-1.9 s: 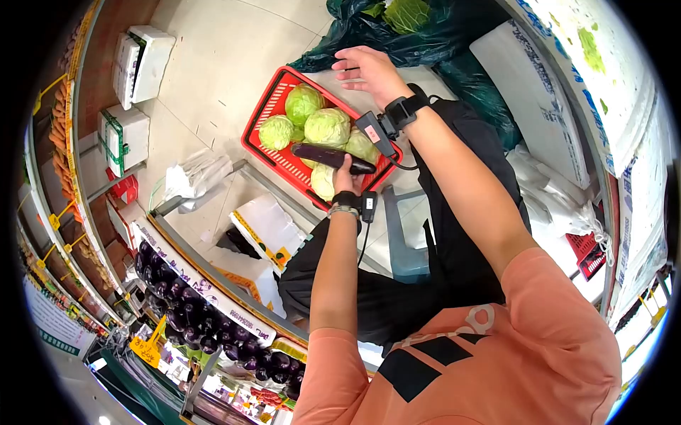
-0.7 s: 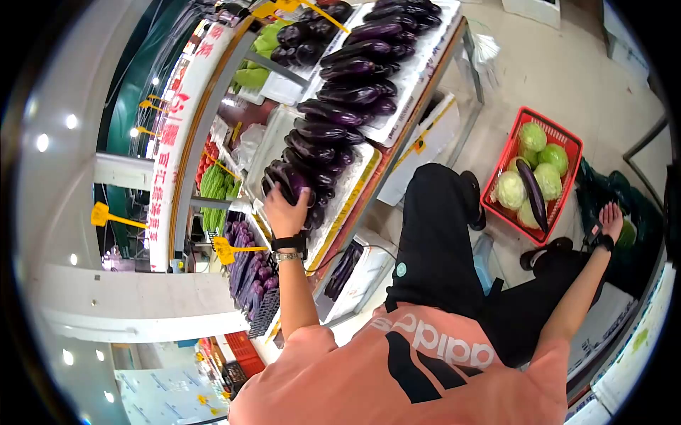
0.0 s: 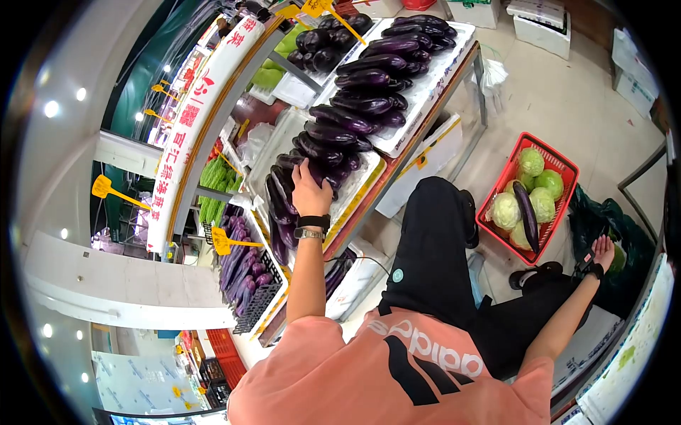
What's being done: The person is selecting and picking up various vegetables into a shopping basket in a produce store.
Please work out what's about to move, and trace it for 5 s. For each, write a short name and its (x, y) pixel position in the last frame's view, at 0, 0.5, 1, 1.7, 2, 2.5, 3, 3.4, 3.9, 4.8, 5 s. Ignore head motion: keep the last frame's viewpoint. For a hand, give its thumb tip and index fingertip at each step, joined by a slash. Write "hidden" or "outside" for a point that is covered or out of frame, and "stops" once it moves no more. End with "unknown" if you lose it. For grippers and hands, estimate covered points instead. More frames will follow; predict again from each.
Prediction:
long purple eggplant: (301, 166) (295, 163) (287, 171) (565, 230) (588, 219) (533, 197) (533, 199) (536, 207) stops
left hand: (327, 182)/(302, 161) (320, 165)/(298, 170) (294, 170)/(299, 170) (549, 273)/(552, 234) (561, 290)/(576, 241) (464, 213)/(469, 194) (451, 186)/(452, 175) (337, 172)/(328, 161) (304, 204)/(280, 188) (302, 166)/(286, 173) (304, 168)/(282, 172)
right hand: (611, 240)/(607, 235) (611, 246)/(608, 242) (610, 242)/(605, 239) (581, 249)/(571, 234) (570, 260)/(588, 232) (535, 215)/(548, 206) (539, 217)/(548, 206) (612, 195)/(615, 184) (505, 173)/(504, 155) (525, 232)/(530, 226) (526, 235)/(531, 229)

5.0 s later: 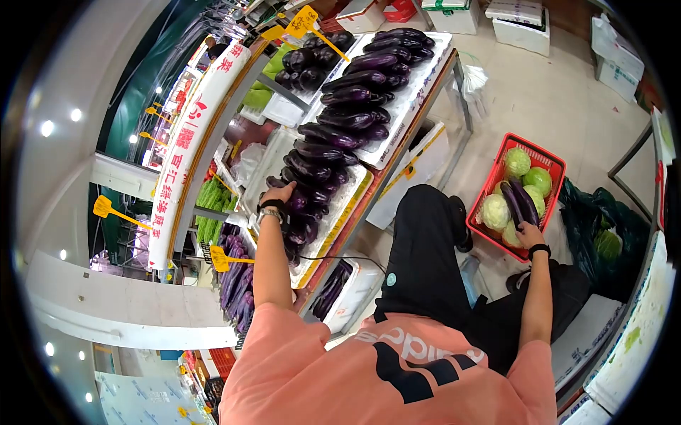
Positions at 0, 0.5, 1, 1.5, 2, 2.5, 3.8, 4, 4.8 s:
dark purple eggplant: (287, 194) (283, 189) (477, 174) (552, 172) (544, 177) (545, 181) (540, 189) (541, 187) (536, 178)
left hand: (296, 185)/(275, 190) (277, 179)/(288, 187) (481, 208)/(475, 193) (336, 160)/(332, 140) (338, 158)/(335, 140) (336, 149)/(320, 140) (281, 224)/(264, 231) (278, 219)/(260, 226) (257, 229)/(270, 222)
right hand: (517, 233)/(521, 227) (512, 222)/(515, 215) (486, 222)/(486, 199) (551, 190)/(555, 189) (543, 195)/(554, 185) (545, 199)/(557, 194) (554, 180)/(556, 177) (552, 200)/(554, 196) (515, 191)/(516, 182)

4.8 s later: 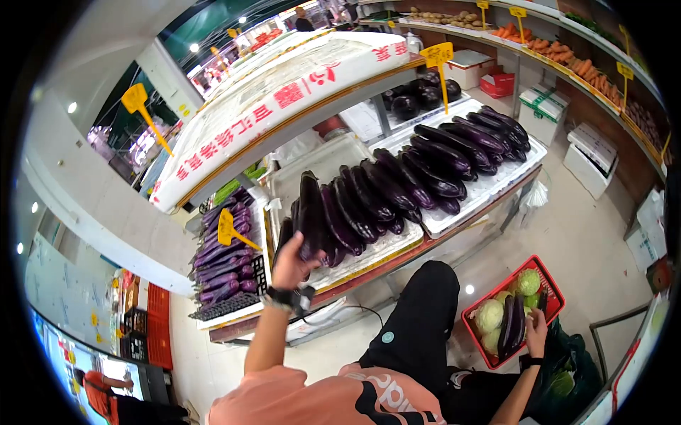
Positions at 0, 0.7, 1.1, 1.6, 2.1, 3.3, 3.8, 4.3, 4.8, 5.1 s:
thick dark eggplant: (310, 216) (532, 329) (543, 315) (540, 307) (538, 312) hidden (539, 311) stops
bright purple eggplant: hidden hidden hidden hidden hidden (453, 138) (500, 155) (543, 300) (532, 305) (531, 307)
left hand: (298, 234)/(313, 233) (494, 358)/(508, 334) (482, 334)/(490, 323) (468, 305)/(473, 294) (386, 231)/(384, 221) (336, 258)/(322, 231) (336, 260)/(324, 232) (341, 258)/(330, 233) stops
right hand: (528, 317)/(532, 309) (514, 346)/(518, 335) (533, 329)/(540, 333) (531, 319)/(541, 324) (529, 332)/(543, 331) (443, 168)/(453, 151) (515, 174)/(506, 181) (534, 314)/(544, 317) (522, 320)/(537, 319) (536, 254)/(548, 248)

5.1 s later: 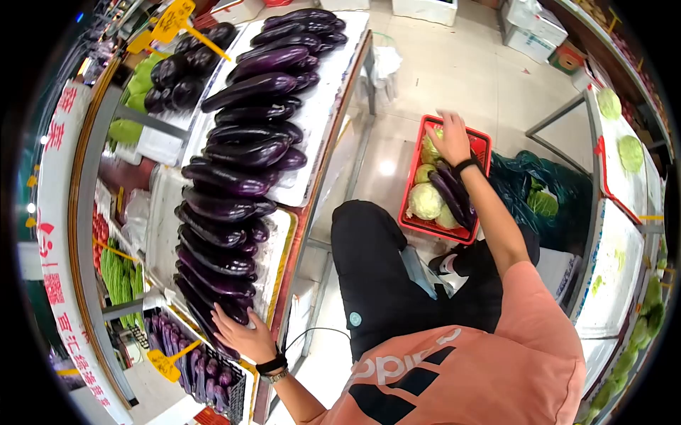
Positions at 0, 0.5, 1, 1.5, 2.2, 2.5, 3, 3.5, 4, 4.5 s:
long glossy black eggplant: (250, 90) (245, 93) (312, 53) (447, 181) (435, 194) (437, 191) (445, 196) (445, 196) (445, 196) hidden
left hand: (247, 311)/(215, 304) (246, 313)/(214, 304) (242, 310)/(215, 303) (244, 308)/(216, 301) (246, 315)/(215, 307) (251, 315)/(210, 305) (237, 297)/(219, 296) (240, 339)/(237, 332) (329, 394)/(323, 387) outside
right hand: (430, 127)/(440, 112) (264, 101)/(256, 80) (345, 74)/(351, 49) (457, 204)/(462, 202) (449, 224)/(459, 208) (453, 223)/(462, 208) (493, 148)/(495, 152) (392, 193)/(392, 191) (489, 193)/(484, 188) (285, 362)/(277, 350)

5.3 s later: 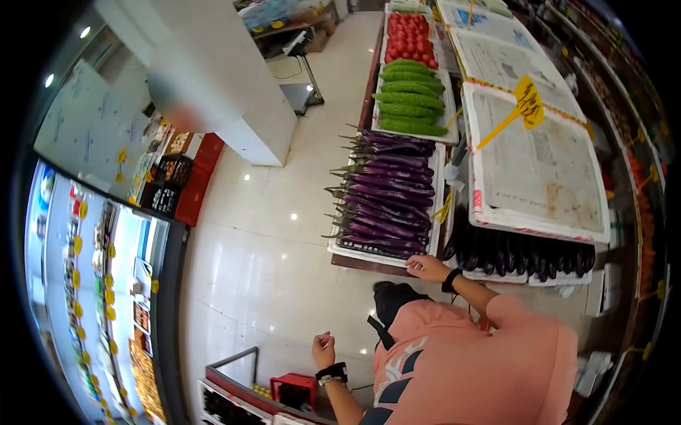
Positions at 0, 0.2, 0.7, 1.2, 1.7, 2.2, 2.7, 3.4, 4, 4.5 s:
green bitter gourd: hidden hidden hidden hidden (413, 116) (413, 116) (413, 116) (413, 116) (414, 112) (402, 70)
left hand: (331, 338)/(328, 338) (301, 298)/(301, 298) (245, 185)/(251, 184) (189, 181)/(194, 179) (229, 136)/(232, 135) (241, 121)/(242, 122) (306, 55)/(308, 57) (355, 44)/(357, 46) (383, 66)/(385, 68) (386, 76)/(380, 75)
right hand: (409, 271)/(408, 265) (371, 266)/(369, 257) (242, 245)/(241, 236) (191, 225)/(195, 218) (229, 153)/(235, 154) (308, 92)/(315, 93) (372, 90)/(388, 97) (389, 92)/(406, 102) (396, 98)/(399, 116) (369, 57)/(379, 68)

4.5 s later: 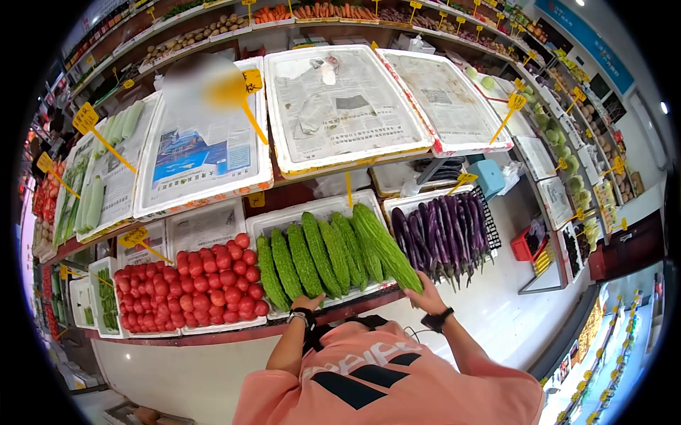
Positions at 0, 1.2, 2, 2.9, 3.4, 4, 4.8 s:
green bitter gourd: (385, 246) (412, 119) stops
thick green bitter gourd: (304, 260) (303, 257) (304, 281) (401, 126) (395, 128) stops
left hand: (324, 295)/(310, 308) (321, 275)/(317, 286) (310, 332)/(309, 321) (422, 136)/(423, 156) (302, 270)/(296, 271) (312, 293)/(290, 294) (310, 280)/(290, 281)
right hand: (405, 292)/(410, 271) (364, 234)/(372, 218) (335, 268)/(350, 250) (444, 333)/(446, 334) (415, 325)/(418, 324) (421, 313)/(422, 313) (426, 339)/(425, 340)

